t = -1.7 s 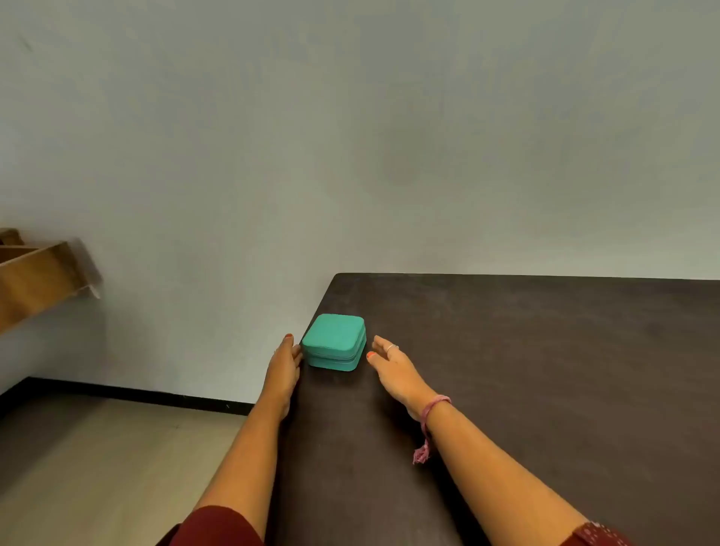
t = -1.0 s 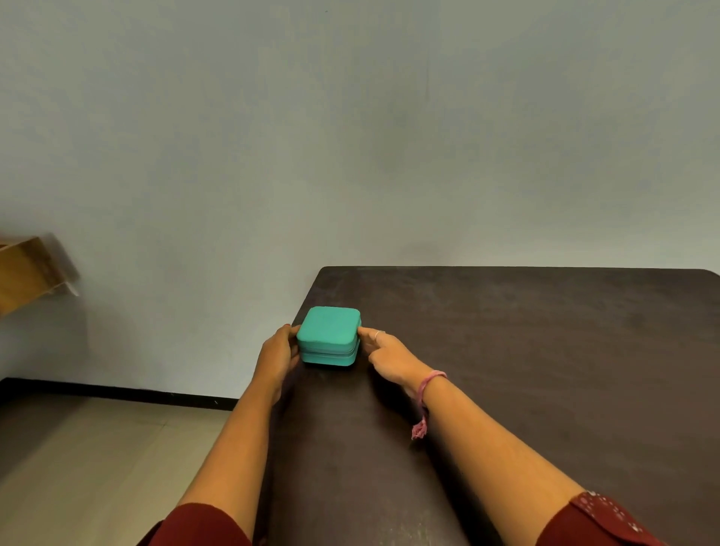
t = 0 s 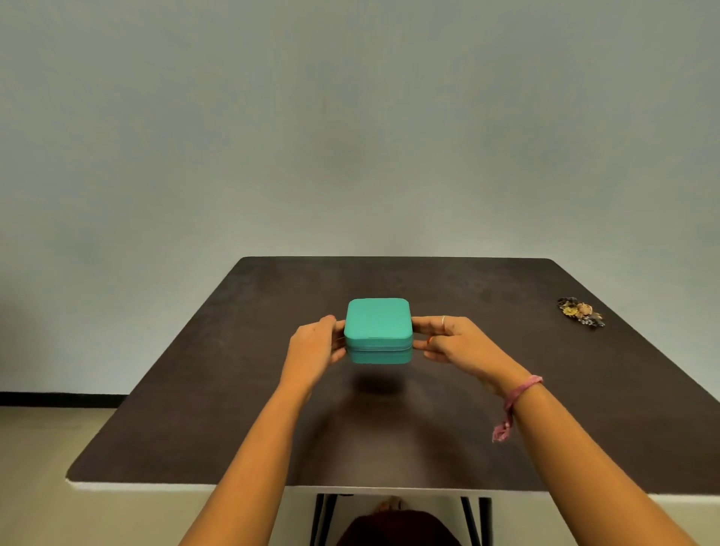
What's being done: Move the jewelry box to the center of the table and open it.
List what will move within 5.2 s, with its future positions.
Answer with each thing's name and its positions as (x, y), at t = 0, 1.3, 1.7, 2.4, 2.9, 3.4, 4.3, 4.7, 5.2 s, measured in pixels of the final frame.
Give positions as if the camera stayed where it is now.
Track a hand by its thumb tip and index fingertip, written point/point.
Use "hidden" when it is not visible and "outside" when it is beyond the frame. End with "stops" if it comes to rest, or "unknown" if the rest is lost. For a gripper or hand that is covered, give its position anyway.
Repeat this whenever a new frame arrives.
teal jewelry box: (379, 330) (429, 401) stops
left hand: (332, 319)/(350, 320) (429, 432)/(384, 348) (431, 439)/(402, 353) (430, 436)/(406, 355) (429, 433)/(403, 353) (429, 431)/(398, 350) (419, 444)/(395, 431) (400, 434)/(396, 437) (379, 393)/(375, 397)
right hand: (431, 343)/(404, 317) (474, 385)/(448, 360) (448, 373)/(428, 369) (449, 366)/(434, 370) (479, 395)/(465, 394) (461, 448)/(455, 441) (447, 383)/(442, 358) (444, 387)/(431, 368) (444, 389)/(431, 370)

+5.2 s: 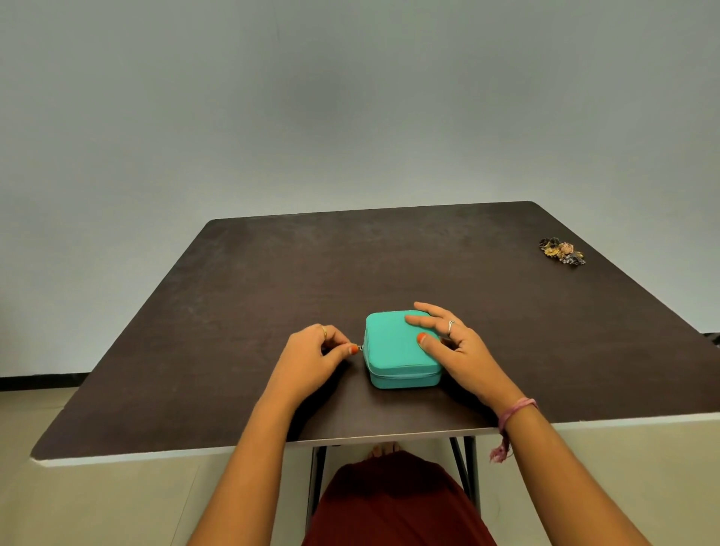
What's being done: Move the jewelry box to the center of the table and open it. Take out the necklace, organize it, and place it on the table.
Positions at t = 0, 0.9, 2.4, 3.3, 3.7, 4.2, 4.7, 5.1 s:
teal jewelry box: (402, 348) (402, 347) (400, 328) stops
gold necklace with ring pendant: hidden hidden (414, 323) (411, 326) (413, 314) (427, 297) (464, 265) (478, 258)
left hand: (354, 345)/(351, 349) (363, 310)/(356, 294) (376, 320)/(371, 280) (365, 310)/(366, 282) (366, 310)/(373, 288) (341, 299)/(351, 292) (402, 275)/(409, 258) (432, 324)/(462, 287)
right hand: (420, 335)/(406, 317) (414, 338)/(406, 313) (423, 277)/(425, 271) (415, 276)/(419, 275) (419, 250)/(419, 252) (438, 221)/(436, 225) (465, 181)/(462, 189) (496, 149)/(490, 157)

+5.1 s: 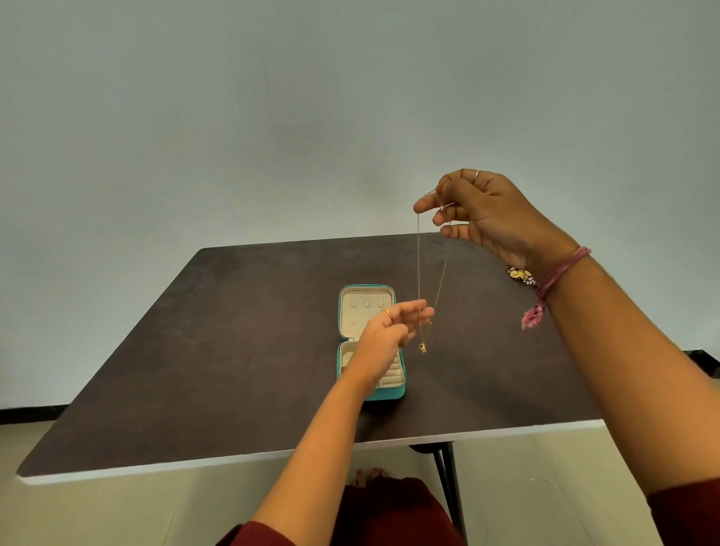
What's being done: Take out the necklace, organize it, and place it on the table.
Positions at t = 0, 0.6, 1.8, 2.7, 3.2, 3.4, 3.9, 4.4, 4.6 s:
gold necklace with ring pendant: (429, 276) (448, 276) (462, 316) (430, 350) (426, 347) (426, 347) (426, 360) stops
left hand: (401, 338)/(426, 304) (437, 361)/(443, 334) (452, 394)/(455, 386) (444, 398)/(447, 398) (443, 395)/(446, 403) (442, 393)/(446, 402) (424, 379)/(429, 385) (326, 353)/(325, 347) (327, 355)/(328, 349)
right hand: (441, 188)/(435, 194) (461, 191)/(454, 196) (464, 244)/(452, 234) (421, 302)/(414, 302) (415, 307)/(409, 307) (415, 307)/(409, 307) (425, 292)/(417, 292) (373, 334)/(371, 335) (370, 349)/(366, 351)

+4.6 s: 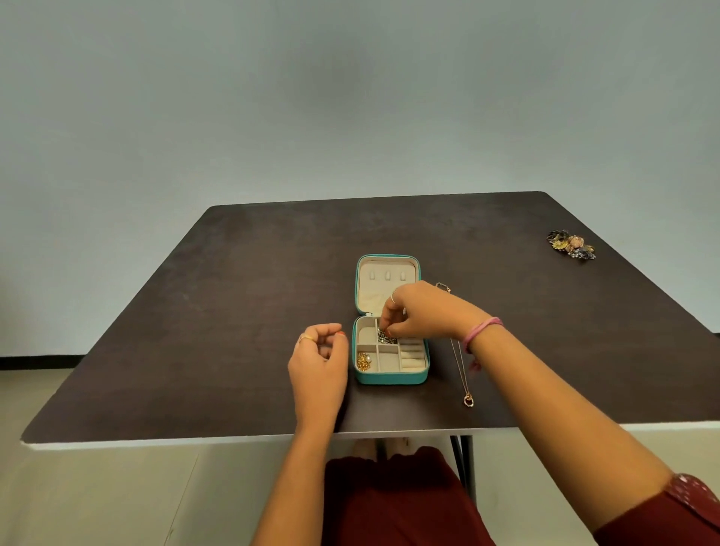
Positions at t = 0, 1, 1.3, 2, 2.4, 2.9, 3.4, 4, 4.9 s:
silver necklace with oval pendant: (386, 338) (385, 319) (389, 316) (403, 308) (398, 269) (371, 236) (346, 248) (399, 233) (459, 229)
left hand: (338, 333)/(340, 326) (333, 324)/(335, 315) (369, 290)/(372, 280) (373, 243)/(382, 244) (339, 212)/(353, 215) (291, 213)/(297, 210) (272, 219)/(277, 215) (269, 264)/(277, 256) (372, 340)/(374, 326)
right hand: (387, 327)/(382, 328) (391, 293)/(388, 295) (396, 273)/(390, 274) (393, 271)/(381, 261) (404, 270)/(393, 271) (435, 230)/(413, 254) (415, 267)/(400, 265) (512, 154)/(504, 155) (551, 96)/(544, 99)

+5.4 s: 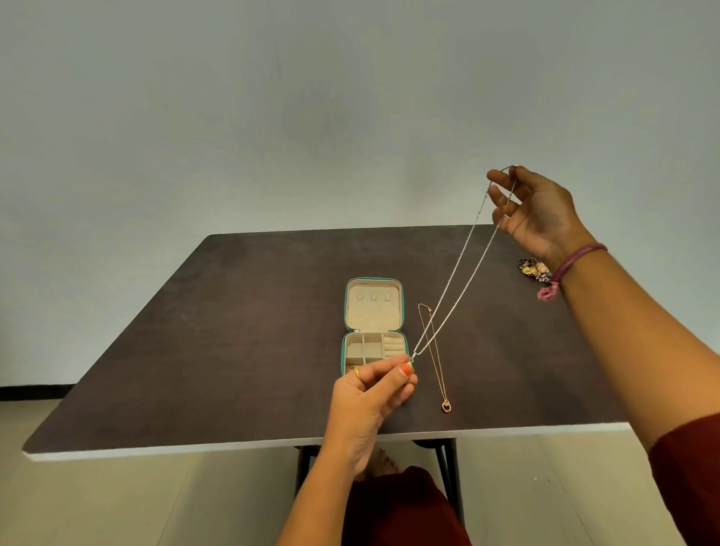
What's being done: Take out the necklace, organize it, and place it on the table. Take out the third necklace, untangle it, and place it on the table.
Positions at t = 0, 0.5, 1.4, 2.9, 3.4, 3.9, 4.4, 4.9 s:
silver necklace with oval pendant: (464, 267) (489, 276) (472, 307) (462, 319) (460, 338) stops
left hand: (408, 375)/(411, 361) (454, 388)/(454, 373) (488, 408)/(480, 404) (486, 399)/(478, 396) (460, 390)/(456, 373) (330, 346)/(326, 336) (344, 356)/(340, 341) (342, 357)/(342, 345)
right hand: (514, 170)/(508, 171) (507, 188)/(501, 190) (462, 247)/(454, 249) (437, 276)/(434, 277) (461, 273)/(454, 271) (480, 287)/(469, 284) (388, 331)/(380, 331) (352, 358)/(363, 351)

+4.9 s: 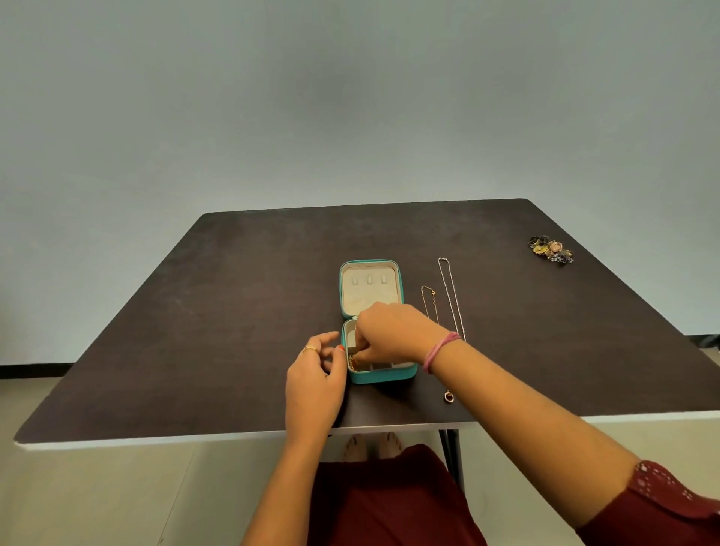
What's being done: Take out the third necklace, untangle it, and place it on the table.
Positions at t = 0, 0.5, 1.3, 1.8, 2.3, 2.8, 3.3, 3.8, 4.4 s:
gold beaded necklace: (353, 361) (354, 359) (393, 311) (389, 305) (405, 256) (421, 257) (410, 280) (409, 282) (415, 284)
left hand: (339, 345)/(339, 332) (338, 341)/(338, 331) (323, 312)/(326, 297) (393, 243)/(390, 227) (364, 208)/(377, 195) (367, 235)/(387, 233) (372, 268)/(382, 257) (379, 271)/(392, 258) (374, 277)/(389, 261)
right hand: (350, 346)/(362, 338) (360, 343)/(362, 344) (392, 265)/(394, 262) (391, 244)/(386, 232) (423, 267)/(405, 257) (473, 230)/(457, 228) (448, 255)/(435, 243) (432, 270)/(423, 254) (446, 280)/(439, 268)

